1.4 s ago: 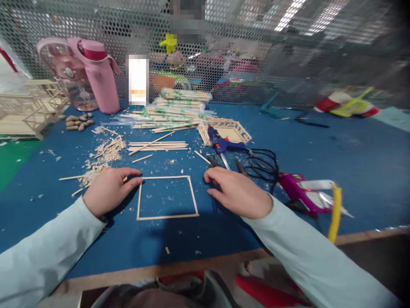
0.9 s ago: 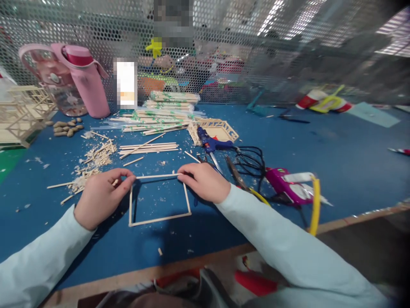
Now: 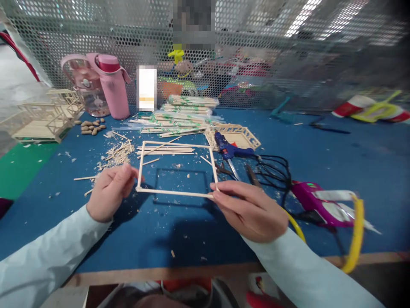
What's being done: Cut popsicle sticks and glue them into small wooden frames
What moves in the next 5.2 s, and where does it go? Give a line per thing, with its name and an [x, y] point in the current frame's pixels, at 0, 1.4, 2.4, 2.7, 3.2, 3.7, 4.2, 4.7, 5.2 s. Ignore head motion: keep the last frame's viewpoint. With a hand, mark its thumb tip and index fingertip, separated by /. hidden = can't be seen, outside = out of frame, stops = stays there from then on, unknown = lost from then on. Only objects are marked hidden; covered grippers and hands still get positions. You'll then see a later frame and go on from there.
rectangular wooden stick frame: [177, 169] hidden [91, 99] [89, 101] [69, 87] [118, 113] [169, 176] [176, 179] [174, 187]
bunch of short wooden sticks: hidden hidden hidden hidden hidden hidden [126, 183] [119, 188] hidden
right hand: [217, 197]/[208, 196] [191, 169]/[188, 172] [97, 196]/[102, 171] [163, 256]/[163, 202] [93, 201]/[92, 174] unknown

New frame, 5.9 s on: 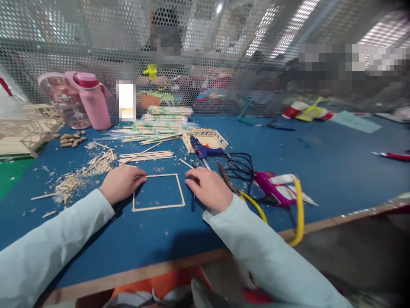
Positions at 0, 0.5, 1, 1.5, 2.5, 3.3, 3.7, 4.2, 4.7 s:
rectangular wooden stick frame: [158, 192] [155, 203] [150, 207] [157, 206] [151, 216] [156, 194] [154, 195] [148, 217] [132, 215]
scissors with red and yellow handles: [232, 189] [232, 189] [237, 198] [255, 197] [192, 199] [209, 195] [213, 188] [212, 183] [205, 212]
bunch of short wooden sticks: hidden [128, 187] [145, 182] [144, 188] [143, 192] [131, 174] [129, 173] [119, 171] hidden
left hand: [145, 178]/[145, 178] [146, 185]/[143, 186] [163, 180]/[161, 184] [164, 183]/[167, 183] [156, 185]/[167, 189] [153, 168]/[155, 168] [151, 166]/[150, 168] [143, 165]/[130, 187] [139, 152]/[122, 172]
right hand: [188, 178]/[185, 177] [173, 185]/[172, 190] [229, 198]/[229, 187] [236, 210]/[243, 184] [197, 202]/[185, 190] [195, 198]/[193, 184] [185, 197]/[192, 178] [187, 195]/[189, 177] [225, 226]/[182, 210]

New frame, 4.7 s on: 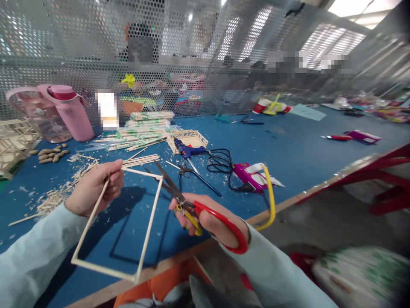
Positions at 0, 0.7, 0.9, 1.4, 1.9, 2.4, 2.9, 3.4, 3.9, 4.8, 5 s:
rectangular wooden stick frame: [122, 222] [120, 226] [120, 224] [122, 222] [122, 223] [119, 226] [137, 205] [136, 200] [157, 183] [148, 212] [136, 235]
scissors with red and yellow handles: [186, 206] [191, 207] [189, 206] [189, 206] [189, 207] [189, 208] [192, 193] [195, 196] [209, 173] [178, 162] [155, 174]
left hand: [123, 159]/[109, 181] [126, 165]/[112, 184] [125, 165]/[112, 184] [127, 163]/[112, 183] [129, 166]/[113, 185] [130, 168]/[114, 186] [124, 159]/[120, 176] [121, 160]/[119, 174] [123, 179]/[132, 188] [89, 171]/[120, 192] [119, 178]/[133, 194]
right hand: [203, 215]/[170, 209] [207, 216]/[177, 212] [204, 220]/[176, 213] [202, 218]/[177, 213] [202, 218]/[179, 214] [194, 218]/[185, 222] [182, 200]/[177, 192] [187, 204]/[182, 200] [190, 176]/[196, 168] [165, 175]/[164, 167] [149, 189]/[145, 180]

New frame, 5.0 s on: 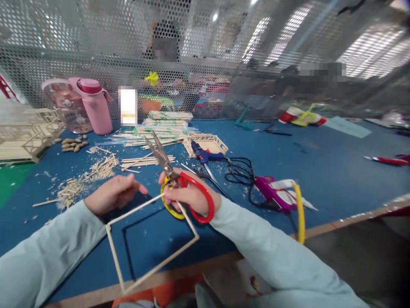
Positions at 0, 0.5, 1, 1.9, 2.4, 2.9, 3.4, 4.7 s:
rectangular wooden stick frame: [150, 239] [157, 217] [155, 213] [157, 222] [158, 216] [162, 218] [146, 240] [160, 212]
scissors with red and yellow handles: [174, 177] [181, 182] [183, 196] [181, 196] [182, 192] [201, 170] [263, 229] [245, 202]
bunch of short wooden sticks: [120, 192] [130, 196] [125, 197] [125, 199] [126, 199] [124, 195] [131, 198] [132, 190]
left hand: [137, 176]/[147, 193] [152, 197]/[151, 210] [148, 195]/[148, 208] [149, 198]/[148, 208] [150, 198]/[150, 209] [144, 191]/[143, 200] [148, 203]/[140, 212] [143, 190]/[141, 192]
right hand: [167, 192]/[162, 182] [171, 195]/[167, 181] [178, 237]/[168, 195] [172, 226]/[172, 200] [186, 214]/[174, 195] [220, 163]/[186, 171] [256, 231]/[260, 226] [255, 219]/[253, 206]

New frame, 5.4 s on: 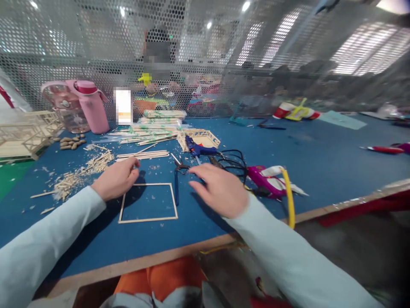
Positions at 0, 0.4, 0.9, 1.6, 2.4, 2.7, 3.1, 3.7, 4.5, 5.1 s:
bunch of short wooden sticks: [137, 186] [144, 188] [143, 195] stops
short wooden stick: hidden hidden [144, 185] [146, 188] [146, 191] [146, 190] [146, 194] [147, 190] [144, 185] hidden
left hand: [138, 171]/[140, 170] [152, 194]/[153, 183] [134, 182]/[133, 184] [131, 184]/[130, 183] [125, 177]/[131, 178] [128, 175]/[133, 172] [124, 189]/[137, 187] [130, 194]/[141, 194] [138, 183]/[142, 184] [134, 183]/[132, 185]
right hand: [193, 181]/[190, 173] [184, 180]/[178, 178] [164, 186]/[163, 183] [153, 188]/[154, 189] [156, 189]/[153, 191] [156, 191]/[156, 193] [155, 196]/[157, 195] [153, 194]/[156, 194] [146, 181]/[150, 183] [145, 188]/[145, 187]

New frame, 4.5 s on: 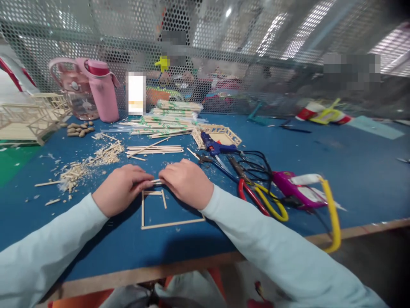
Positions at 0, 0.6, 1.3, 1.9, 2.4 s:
left hand: [151, 180]/[154, 180] [146, 179]/[142, 180] [147, 183]/[146, 185] [147, 182]/[152, 178] [146, 179]/[155, 175]
right hand: [159, 178]/[162, 180] [157, 185]/[157, 183] [158, 182]/[154, 182] [151, 176]/[148, 178] [160, 170]/[159, 169]

